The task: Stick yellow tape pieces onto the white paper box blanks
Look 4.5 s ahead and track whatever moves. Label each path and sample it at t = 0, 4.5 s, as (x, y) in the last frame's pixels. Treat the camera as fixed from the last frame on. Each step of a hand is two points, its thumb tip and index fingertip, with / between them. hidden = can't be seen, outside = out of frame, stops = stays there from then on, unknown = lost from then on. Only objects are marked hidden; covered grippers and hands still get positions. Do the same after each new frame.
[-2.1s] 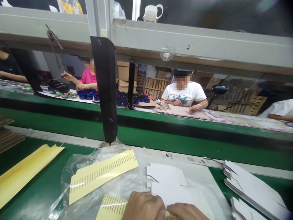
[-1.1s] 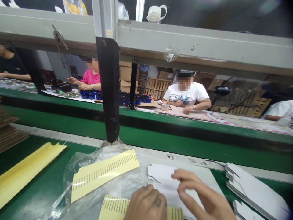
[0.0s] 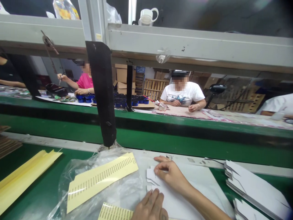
left hand: (153, 205)/(162, 195) (154, 211)/(159, 219)

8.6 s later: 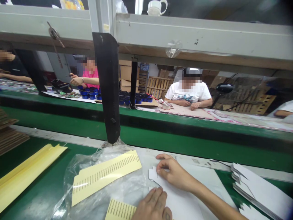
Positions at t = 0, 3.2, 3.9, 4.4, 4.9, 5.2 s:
yellow backing sheet with tape pieces: (128, 213) (146, 214) (146, 214) (131, 210) (132, 212) (132, 214)
left hand: (161, 204)/(166, 195) (162, 212)/outside (163, 214)/(169, 219) (165, 203)/(167, 200) unknown

